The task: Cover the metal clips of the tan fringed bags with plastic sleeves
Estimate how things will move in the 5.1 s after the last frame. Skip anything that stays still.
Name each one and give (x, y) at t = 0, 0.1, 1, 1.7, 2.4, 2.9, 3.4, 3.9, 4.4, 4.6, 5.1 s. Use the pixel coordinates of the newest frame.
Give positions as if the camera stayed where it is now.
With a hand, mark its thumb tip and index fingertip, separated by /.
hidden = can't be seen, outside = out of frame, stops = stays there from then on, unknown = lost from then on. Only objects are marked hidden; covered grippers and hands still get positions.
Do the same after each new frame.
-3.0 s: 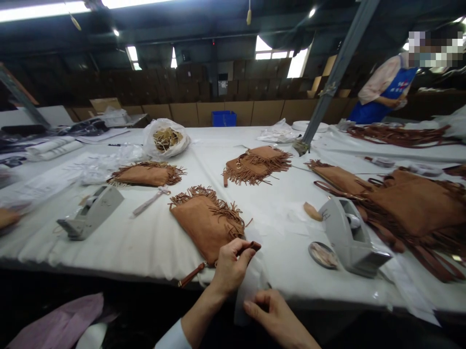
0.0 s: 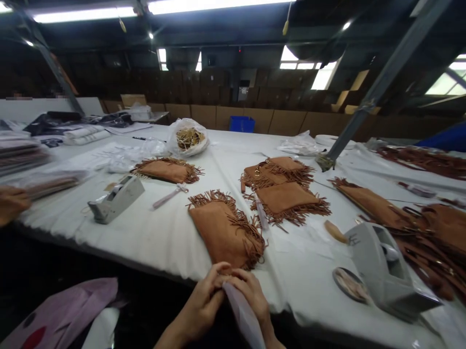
tan fringed bag: (224, 233) (224, 234) (220, 235) (220, 235) (218, 236) (217, 238) (216, 238) (216, 236) (218, 238) stops
long clear plastic sleeve: (242, 313) (238, 314) (180, 326) (190, 312) (184, 321) (180, 320) (181, 323) (186, 314) (181, 319) (182, 316) (177, 315)
left hand: (227, 287)/(226, 265) (205, 277)/(210, 273) (195, 309)/(196, 320) (201, 274)/(205, 283) (197, 296)/(194, 310) (191, 305)/(186, 308) (191, 298)/(190, 308) (191, 297)/(187, 308) (183, 296)/(187, 310) (186, 299)/(188, 313) (181, 295)/(182, 309)
right hand: (232, 292)/(227, 280) (228, 291)/(221, 281) (214, 282)/(203, 278) (220, 284)/(216, 275) (194, 282)/(199, 295) (204, 283)/(205, 282) (197, 293)/(192, 296) (206, 268)/(207, 267) (187, 288)/(190, 300) (186, 287)/(190, 297) (182, 285)/(186, 300)

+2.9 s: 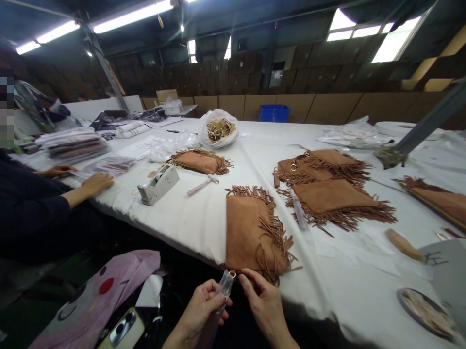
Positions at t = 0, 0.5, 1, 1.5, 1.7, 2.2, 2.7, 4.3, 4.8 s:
long clear plastic sleeve: (218, 303) (219, 307) (222, 300) (218, 302) (219, 300) (215, 299) (221, 289) hidden hidden
left hand: (228, 292)/(222, 294) (228, 286)/(225, 294) (227, 285)/(223, 294) (220, 282)/(222, 295) (222, 285)/(223, 299) (218, 281)/(219, 294) (221, 287)/(224, 279) unknown
right hand: (240, 275)/(239, 274) (233, 282)/(229, 284) (242, 260)/(241, 260) (224, 276)/(225, 288) (222, 275)/(224, 285) (218, 272)/(222, 287) (222, 269)/(221, 285) outside outside

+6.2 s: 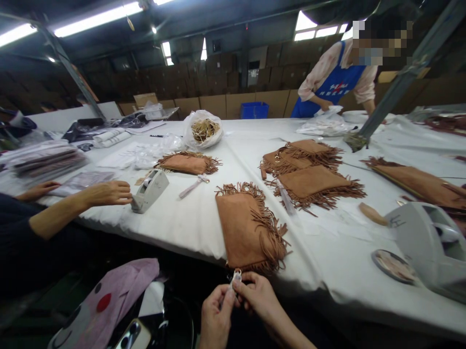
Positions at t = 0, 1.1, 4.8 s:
right hand: (232, 278)/(236, 285) (236, 283)/(237, 283) (369, 221)/(362, 227)

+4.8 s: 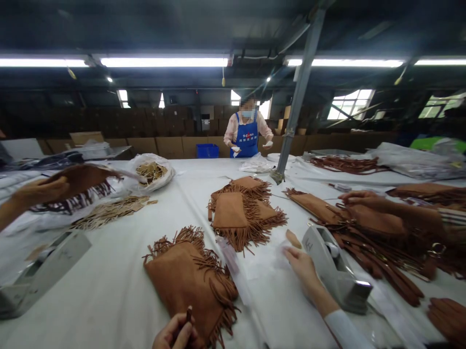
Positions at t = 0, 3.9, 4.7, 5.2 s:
right hand: (284, 248)/(283, 255) (294, 253)/(289, 255) unknown

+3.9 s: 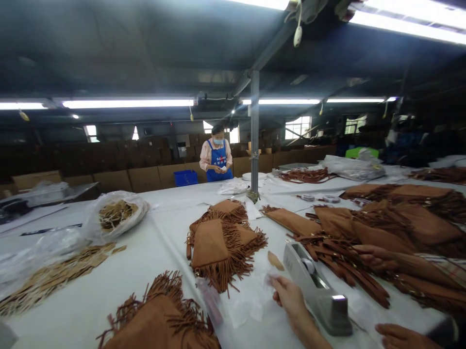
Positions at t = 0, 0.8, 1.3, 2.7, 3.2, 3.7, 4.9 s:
tan fringed bag: hidden hidden (167, 335) hidden hidden (164, 321) outside
small translucent sleeve: hidden hidden (255, 229) (238, 253) hidden hidden outside

